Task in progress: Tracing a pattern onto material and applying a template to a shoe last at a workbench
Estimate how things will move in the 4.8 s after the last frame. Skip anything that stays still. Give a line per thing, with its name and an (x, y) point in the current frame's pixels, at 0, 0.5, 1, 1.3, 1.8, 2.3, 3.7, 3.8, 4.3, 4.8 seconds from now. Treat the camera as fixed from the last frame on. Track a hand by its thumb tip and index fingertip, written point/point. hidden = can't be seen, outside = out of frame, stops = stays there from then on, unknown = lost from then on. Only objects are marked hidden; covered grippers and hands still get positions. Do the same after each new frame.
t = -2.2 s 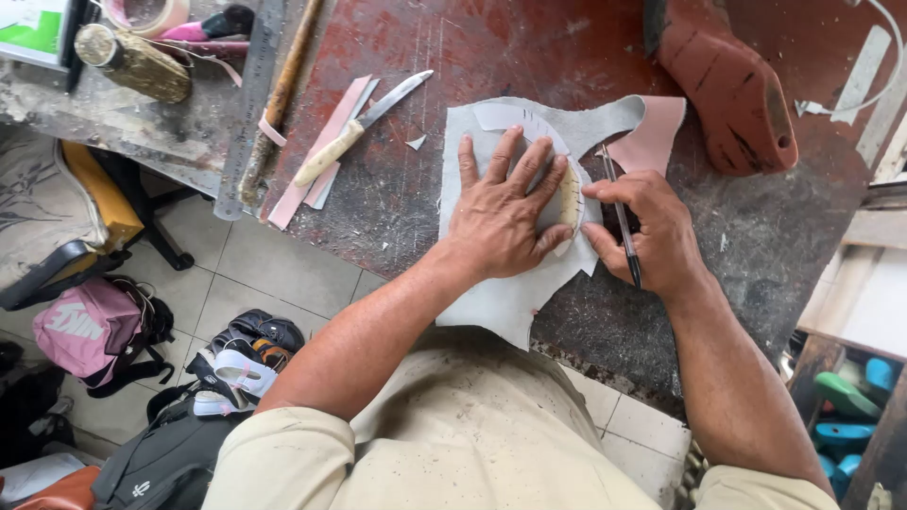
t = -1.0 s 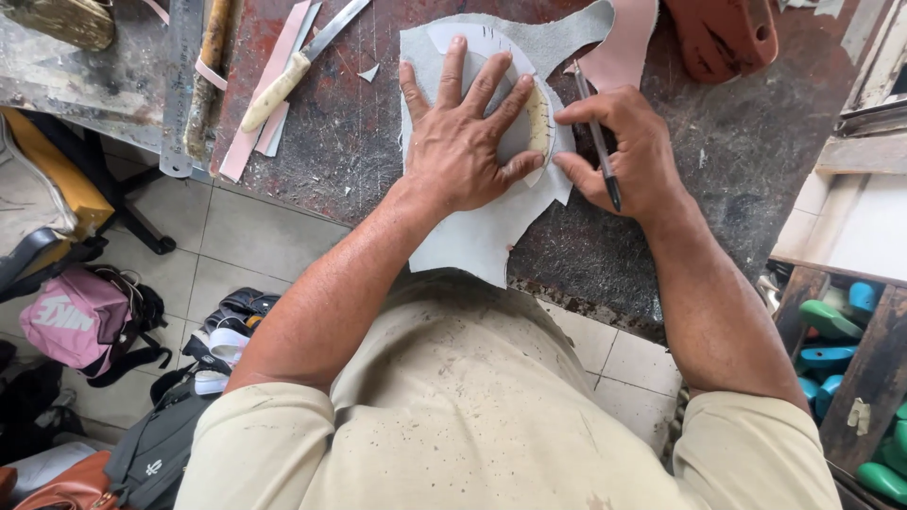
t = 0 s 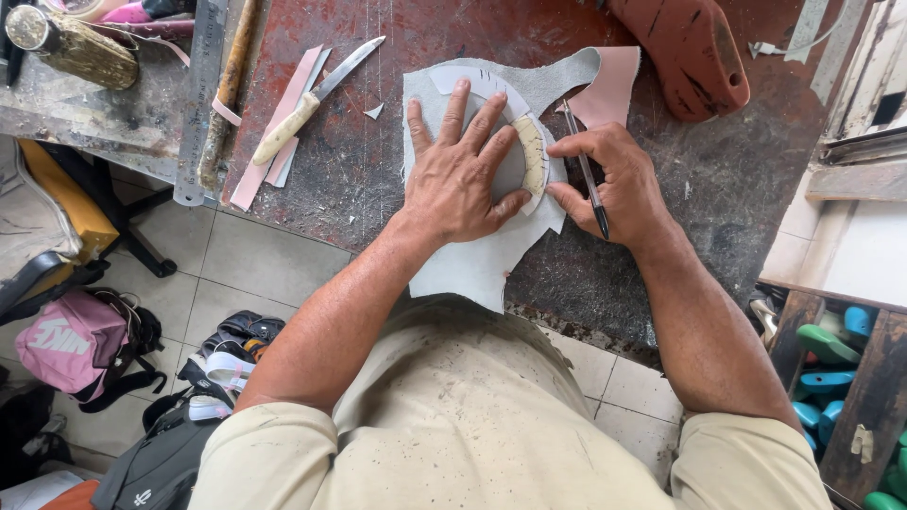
clear ballpoint pen with black cap: (587, 171) (585, 171) (576, 169) (578, 169) (578, 165) (626, 155) (615, 136) (606, 137) (592, 195) (577, 232)
curved paper template strip: (523, 120) (526, 118) (525, 116) (524, 107) (518, 101) (524, 110) stops
left hand: (528, 198)/(510, 133) (530, 196)/(520, 128) (548, 185)/(525, 117) (543, 175)/(527, 113) (545, 175)/(523, 113) (548, 176)/(527, 105) (539, 180)/(539, 121) stops
right hand: (550, 185)/(557, 150) (551, 183)/(556, 149) (552, 179)/(551, 150) (555, 181)/(554, 150) (553, 176)/(554, 145) (594, 140)/(582, 134) (564, 140)/(569, 135) (559, 139)/(562, 138) (555, 185)/(557, 185) (538, 216)/(541, 216)

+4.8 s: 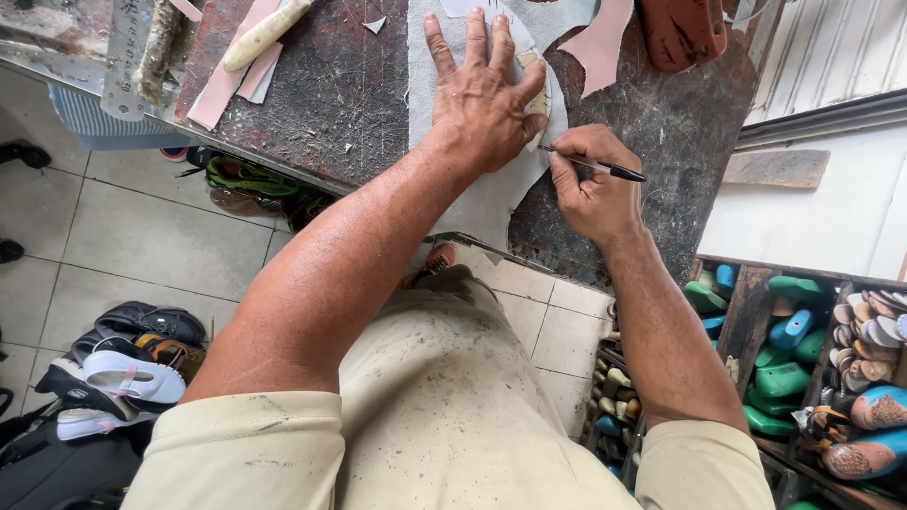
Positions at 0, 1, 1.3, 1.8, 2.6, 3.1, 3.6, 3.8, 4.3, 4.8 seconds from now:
clear ballpoint pen with black cap: (594, 164) (593, 170) (594, 168) (594, 168) (619, 94) (602, 35) outside outside outside outside
curved paper template strip: (527, 51) (537, 57) (542, 55) (543, 56) (529, 46) (531, 45) (528, 33) (526, 34) (519, 52) (533, 84)
left hand: (548, 116)/(540, 63) (540, 109)/(538, 73) (535, 119)/(541, 64) (538, 126)/(547, 63) (548, 117)/(539, 57) (553, 115)/(530, 45) stops
right hand: (555, 150)/(558, 150) (552, 157)/(558, 159) (552, 156)/(556, 158) (551, 155)/(556, 158) (570, 100)/(579, 97) (565, 60)/(567, 51) (547, 10)/(551, 2) outside outside outside

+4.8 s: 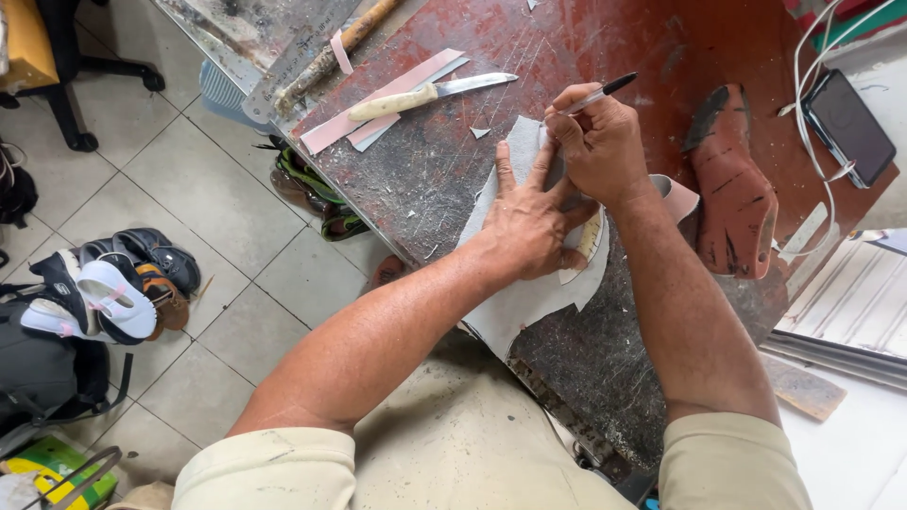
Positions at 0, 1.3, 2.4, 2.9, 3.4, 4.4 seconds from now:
clear ballpoint pen with black cap: (592, 98) (588, 117) (657, 231) (644, 256) (630, 284) (621, 294)
curved paper template strip: (588, 231) (588, 238) (591, 190) stops
left hand: (589, 267)/(603, 199) (586, 262)/(603, 197) (585, 266)/(593, 201) (584, 265)/(594, 199) (580, 239)/(595, 204) (582, 249)/(594, 200)
right hand: (552, 113)/(554, 111) (553, 134)/(554, 136) (601, 223)/(608, 221) (594, 245)/(601, 245) (581, 266)/(588, 268) (577, 277)/(584, 279)

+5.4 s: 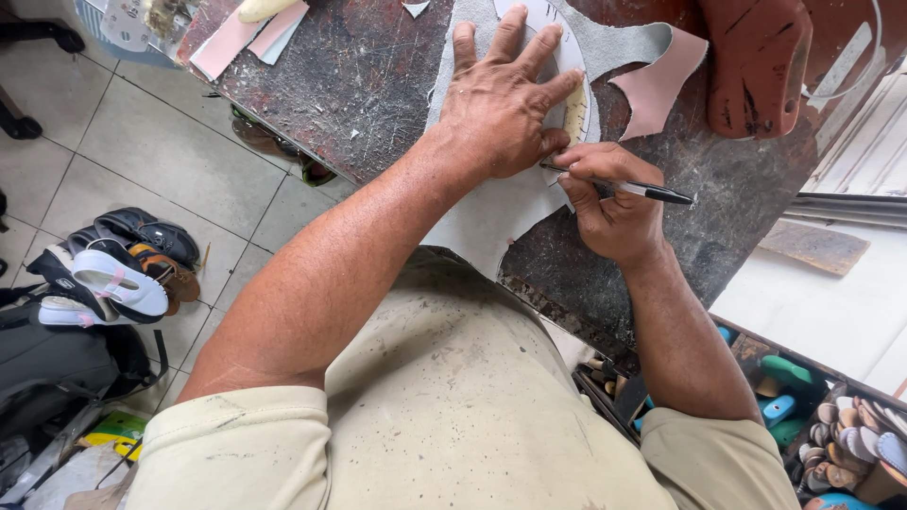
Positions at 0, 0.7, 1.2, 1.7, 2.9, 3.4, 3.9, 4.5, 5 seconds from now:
clear ballpoint pen with black cap: (621, 186) (638, 175) (662, 103) (638, 42) (610, 28) (574, 16) (687, 150) (660, 176) (660, 176)
curved paper template strip: (571, 61) (573, 60) (570, 60) (569, 94) (565, 156) (515, 9) (582, 87) (582, 103) (577, 92)
left hand: (565, 140)/(575, 79) (565, 142)/(576, 77) (564, 143)/(574, 72) (562, 145)/(576, 11) outside/(575, 19) outside/(559, 14) (536, 8)/(545, 19) (546, 42)/(556, 61) (534, 48)/(568, 46)
right hand: (563, 175)/(573, 174) (576, 183)/(587, 184) (593, 104)/(600, 102) (583, 61)/(585, 55) (563, 24)/(566, 22) outside/(534, 3) (652, 184)/(657, 172) (577, 140)/(606, 103) (575, 112)/(597, 63)

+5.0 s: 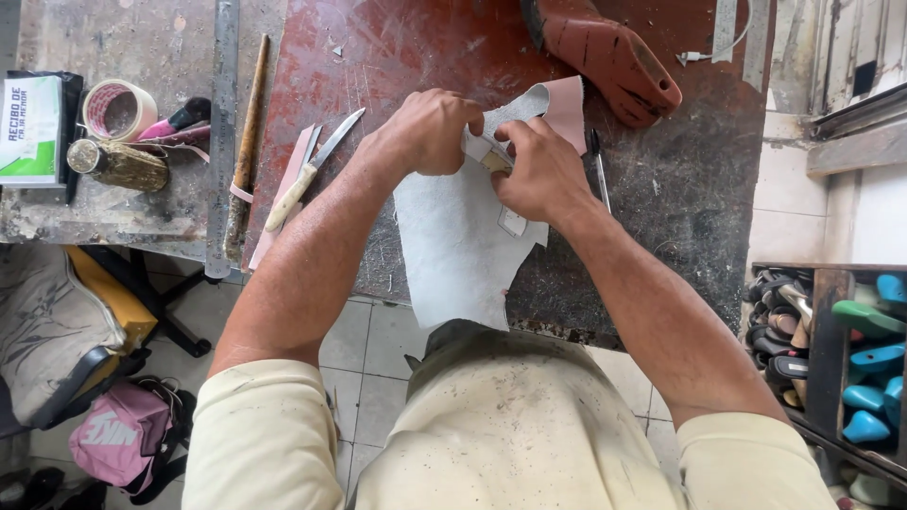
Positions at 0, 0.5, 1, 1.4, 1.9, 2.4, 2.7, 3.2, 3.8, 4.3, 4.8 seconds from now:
curved paper template strip: (495, 160) (507, 217) (757, 206) (794, 148) (775, 142) (638, 368) (540, 412) outside outside outside outside
reddish-brown shoe last: (601, 54) (601, 54) (607, 65) (653, 79) (651, 214) (585, 389) (513, 463) outside outside outside outside
left hand: (447, 150)/(474, 135) (475, 101)/(503, 66) (612, 59)/(626, 54) (639, 84)/(642, 81) (632, 249)/(628, 198) (590, 420)/(564, 388) (521, 480)/(498, 438) outside outside outside/(459, 503) outside
right hand: (497, 176)/(498, 135) (497, 174)/(489, 173) (748, 217)/(759, 206) (787, 142)/(811, 122) (754, 241)/(780, 199) (637, 385)/(643, 342) (532, 423)/(545, 387) outside/(475, 508) outside outside/(507, 491) outside/(464, 504)

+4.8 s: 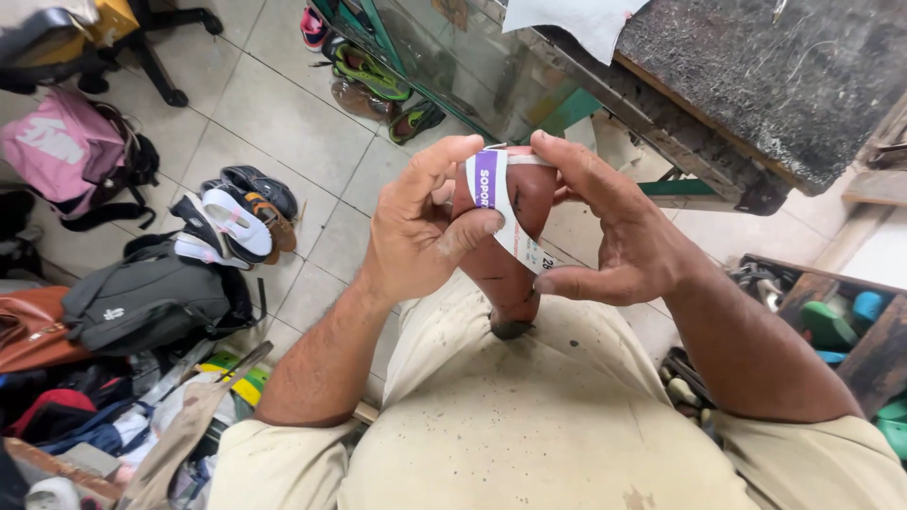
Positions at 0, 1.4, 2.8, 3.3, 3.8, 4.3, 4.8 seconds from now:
curved paper template strip: (488, 180) (406, 192) (425, 182) (406, 155) (444, 162) (526, 126) outside
reddish-brown shoe last: (505, 244) (466, 242) (460, 243) (433, 230) (442, 227) (507, 177) outside
left hand: (493, 222)/(474, 146) (415, 225)/(379, 163) (441, 218)/(408, 154) (416, 189)/(385, 130) (443, 197)/(423, 126) (521, 214)/(510, 102) (685, 10)/outside
right hand: (543, 287)/(540, 140) (479, 251)/(531, 177) (479, 238)/(490, 202) (462, 216)/(470, 178) (479, 222)/(493, 175) (507, 186)/(581, 99) (831, 23)/(850, 25)

